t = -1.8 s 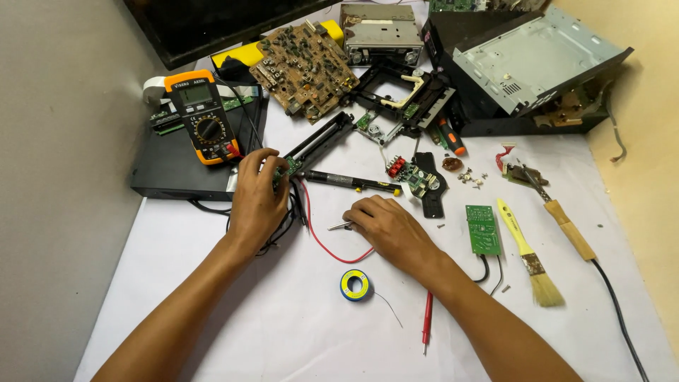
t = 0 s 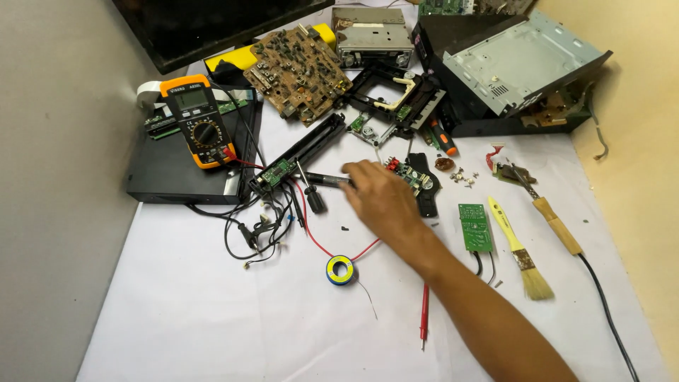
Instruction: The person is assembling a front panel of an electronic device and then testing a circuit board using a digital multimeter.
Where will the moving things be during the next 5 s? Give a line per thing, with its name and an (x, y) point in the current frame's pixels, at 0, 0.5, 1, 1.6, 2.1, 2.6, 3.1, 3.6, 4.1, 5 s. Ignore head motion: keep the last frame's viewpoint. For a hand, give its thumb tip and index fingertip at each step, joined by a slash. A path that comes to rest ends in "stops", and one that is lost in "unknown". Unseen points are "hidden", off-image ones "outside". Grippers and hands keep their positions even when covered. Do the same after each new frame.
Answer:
green circuit board with RCA jacks and round sticker: (407, 176) (403, 175) (416, 161) (372, 230) (373, 235) (378, 243) (373, 238) (371, 234) (363, 223) (435, 204)
white ribbon cable: (424, 180) (421, 178) (416, 176) (394, 242) (386, 246) (381, 243) (446, 206) (441, 202) (432, 183) (462, 302)
right hand: (346, 189)/(344, 173) (413, 197)/(411, 173) (431, 182)/(422, 167) (407, 234)/(380, 226) (412, 224)/(399, 194) (407, 232)/(408, 225) (441, 196)/(434, 196) (435, 198)/(432, 193) (438, 201)/(453, 173) (445, 205)/(433, 202)

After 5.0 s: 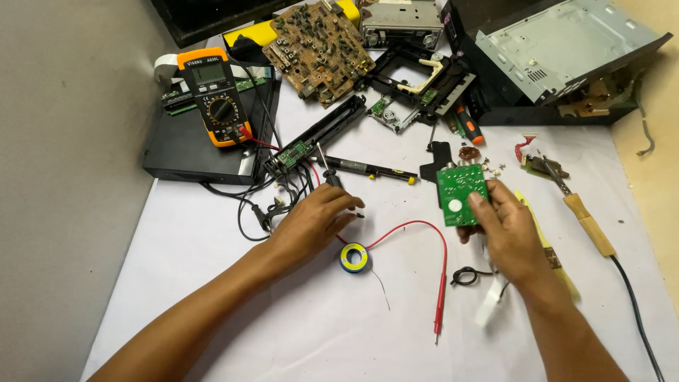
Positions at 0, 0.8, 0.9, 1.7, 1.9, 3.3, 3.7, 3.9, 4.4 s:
long black front panel with small circuit board and wires: (317, 135) (317, 135) (317, 135) (317, 135) (317, 135) (319, 137) (322, 142) (324, 140) (340, 120)
green circuit board with RCA jacks and round sticker: (463, 195) (434, 207) (434, 207) (436, 199) (419, 207) (423, 215) stops
white ribbon cable: (491, 298) (491, 298) (491, 298) (464, 267) (455, 271) (451, 245) stops
red multimeter probe with lead: (440, 306) (440, 306) (440, 306) (440, 306) (440, 306) (428, 299) (430, 300) (432, 302) (437, 300)
left hand: (353, 215)/(362, 204) (326, 197)/(324, 195) (304, 160)/(310, 145) (320, 245)/(336, 235) (303, 242)/(316, 225) (295, 212)/(299, 225) (296, 213)/(296, 211) (313, 181)/(294, 144) (298, 150)/(298, 121)
right hand: (473, 196)/(460, 193) (447, 209)/(444, 200) (444, 209)/(444, 200) (456, 206)/(450, 191) (432, 211)/(429, 195) (417, 293)/(452, 301) stops

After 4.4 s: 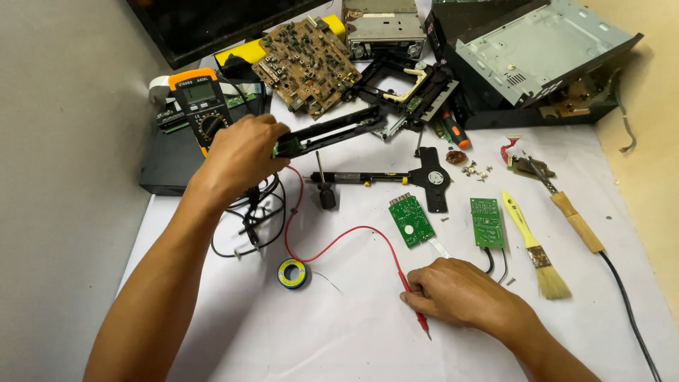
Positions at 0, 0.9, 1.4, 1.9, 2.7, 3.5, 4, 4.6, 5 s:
long black front panel with small circuit board and wires: (324, 133) (368, 142) stops
green circuit board with RCA jacks and round sticker: (411, 221) (411, 221) (411, 221) (410, 222) (371, 233) (367, 242) stops
red multimeter probe with lead: (414, 302) (414, 301) (419, 255) (444, 205) (392, 225) (431, 238) (407, 234) (397, 217) (393, 218)
black multimeter probe with lead: (285, 215) (285, 215) (281, 241) (282, 221) (308, 214) (298, 214) (316, 218) (303, 195) (302, 190)
left hand: (285, 163)/(284, 135) (325, 142)/(334, 131) (291, 231)/(285, 228) (294, 212)/(289, 212) (336, 218)/(329, 208) (322, 212)/(316, 204) (335, 215)/(326, 207) (337, 215)/(334, 209) (333, 214)/(331, 210)
right hand: (405, 296)/(437, 303) (408, 294)/(440, 302) (419, 247)/(415, 239) (404, 233)/(430, 193) (370, 253)/(380, 216) (435, 226)/(410, 204) (410, 229)/(408, 222) (405, 220)/(406, 220) (400, 227)/(401, 220)

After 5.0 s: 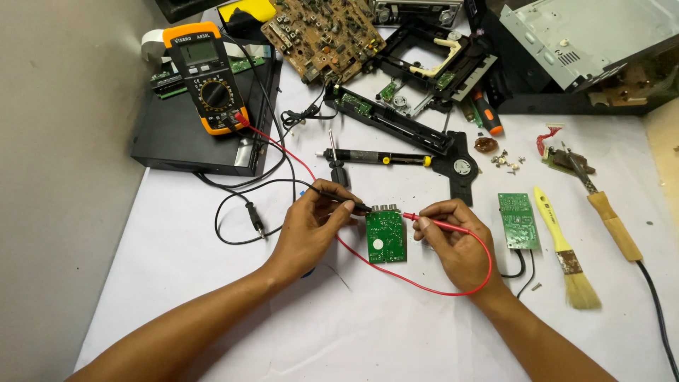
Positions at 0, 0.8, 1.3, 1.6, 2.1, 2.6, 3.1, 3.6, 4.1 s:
green circuit board with RCA jacks and round sticker: (385, 236) (385, 236) (385, 236) (385, 236) (385, 236) (385, 236) (385, 236) (392, 236) (398, 225)
red multimeter probe with lead: (433, 222) (426, 226) (422, 224) (421, 223) (432, 220) (428, 223) (427, 227) (421, 233) (427, 218)
left hand: (351, 204)/(349, 199) (355, 209)/(351, 202) (353, 208)/(349, 201) (351, 207)/(347, 200) (354, 208)/(351, 200) (355, 208)/(352, 200) (347, 213)/(344, 204) (358, 222)/(359, 201) (359, 218)/(366, 196)
right hand: (423, 221)/(424, 213) (417, 223)/(414, 217) (412, 223)/(405, 214) (410, 225)/(402, 215) (423, 220)/(417, 213) (418, 221)/(410, 216) (415, 228)/(409, 224) (412, 234)/(403, 228) (420, 221)/(408, 210)

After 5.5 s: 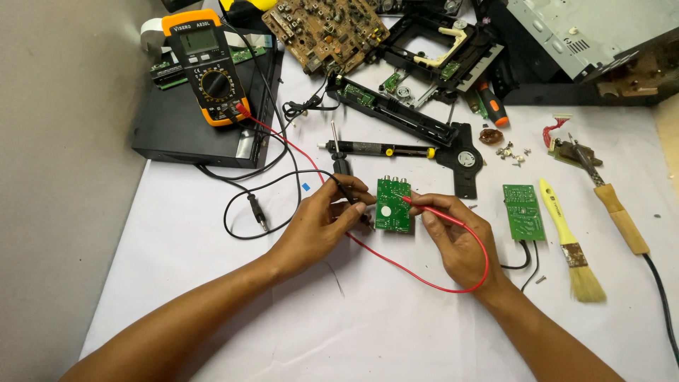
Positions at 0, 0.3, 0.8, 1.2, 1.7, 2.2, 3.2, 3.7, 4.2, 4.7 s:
black multimeter probe with lead: (353, 203) (351, 201) (355, 207) (360, 207) (327, 176) (369, 214) stops
left hand: (363, 207)/(366, 188) (362, 203)/(365, 185) (373, 215)/(366, 208) (371, 207)/(372, 207) (327, 165)/(328, 167) (381, 223)/(371, 211) stops

